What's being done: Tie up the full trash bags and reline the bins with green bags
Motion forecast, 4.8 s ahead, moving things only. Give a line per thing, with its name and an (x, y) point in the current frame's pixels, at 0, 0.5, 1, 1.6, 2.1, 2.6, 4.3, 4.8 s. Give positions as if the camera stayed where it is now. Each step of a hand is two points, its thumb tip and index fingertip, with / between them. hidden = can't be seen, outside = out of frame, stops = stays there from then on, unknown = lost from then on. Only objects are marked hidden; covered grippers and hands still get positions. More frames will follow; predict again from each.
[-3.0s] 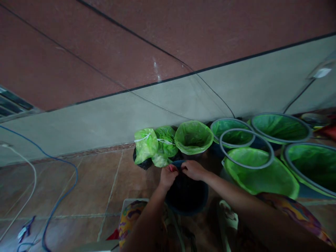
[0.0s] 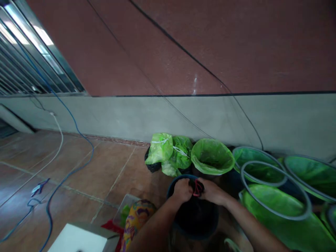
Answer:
black trash bag with red drawstring: (195, 209) (198, 198) (176, 145) (174, 145) (172, 146) stops
blue plastic bin: (194, 213) (194, 213) (194, 213) (194, 213) (194, 213) (192, 198) (194, 211) (191, 214)
left hand: (190, 189)/(193, 190) (194, 165)/(196, 161) (169, 141)/(161, 129) (171, 157)/(169, 145) (164, 160)/(161, 150) (181, 182)/(182, 175) outside/(204, 238) unknown
right hand: (200, 197)/(194, 185) (203, 174)/(192, 166) (178, 134)/(177, 127) (175, 155)/(177, 145) (174, 157)/(175, 146) (187, 201)/(184, 186) unknown

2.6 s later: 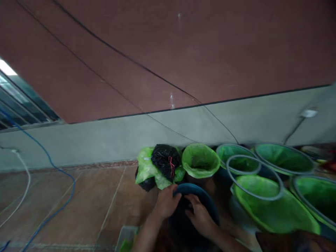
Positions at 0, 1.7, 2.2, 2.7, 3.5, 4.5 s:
blue plastic bin: (193, 210) (198, 225) (195, 228) stops
green bin liner bag: (125, 246) (125, 246) (129, 251) outside (170, 225) (207, 250)
left hand: (178, 196)/(178, 189) outside/(212, 251) unknown

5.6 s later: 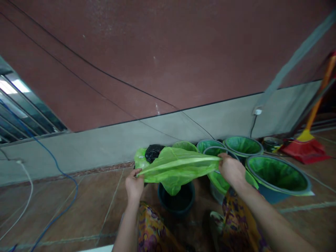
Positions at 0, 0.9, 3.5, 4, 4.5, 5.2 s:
green bin liner bag: (176, 169) (183, 177) (177, 188) (174, 186) (179, 189) (177, 188)
left hand: (140, 174)/(141, 170) (146, 189)/(146, 179) (178, 193)/(171, 187) unknown
right hand: (222, 160)/(219, 156) (227, 178)/(223, 177) unknown

